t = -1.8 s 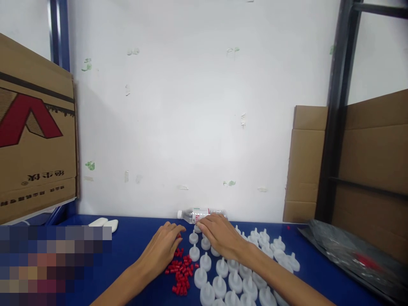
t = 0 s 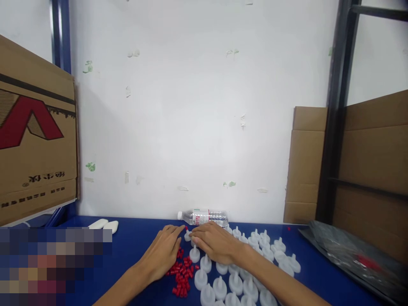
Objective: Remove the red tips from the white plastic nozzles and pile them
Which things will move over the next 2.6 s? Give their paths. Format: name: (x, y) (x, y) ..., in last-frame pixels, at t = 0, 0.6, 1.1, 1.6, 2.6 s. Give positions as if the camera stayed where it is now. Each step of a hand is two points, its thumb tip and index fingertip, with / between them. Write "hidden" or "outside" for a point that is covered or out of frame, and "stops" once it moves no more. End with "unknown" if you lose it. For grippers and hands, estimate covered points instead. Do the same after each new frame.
white plastic nozzle: (188, 236) (183, 244) (193, 237) (197, 231) (201, 237)
left hand: (179, 237)/(186, 227) (182, 237)/(185, 238) (189, 229)/(189, 237) (182, 223)/(178, 241) (177, 227)/(174, 243)
right hand: (194, 239)/(191, 245) (196, 241)/(199, 251) (188, 244)/(190, 238) (199, 231)/(193, 230) (201, 233)/(200, 238)

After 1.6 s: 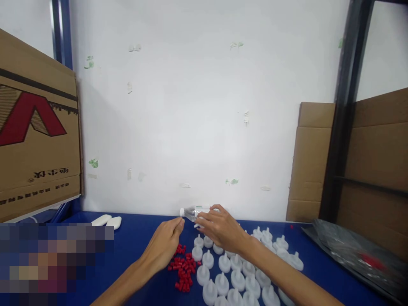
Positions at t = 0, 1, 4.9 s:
white plastic nozzle: (200, 227) (203, 233) (209, 232)
left hand: (184, 219)/(180, 237) (179, 223)/(176, 239) (171, 232)/(170, 224)
right hand: (201, 227)/(195, 226) (203, 229)/(202, 234) outside

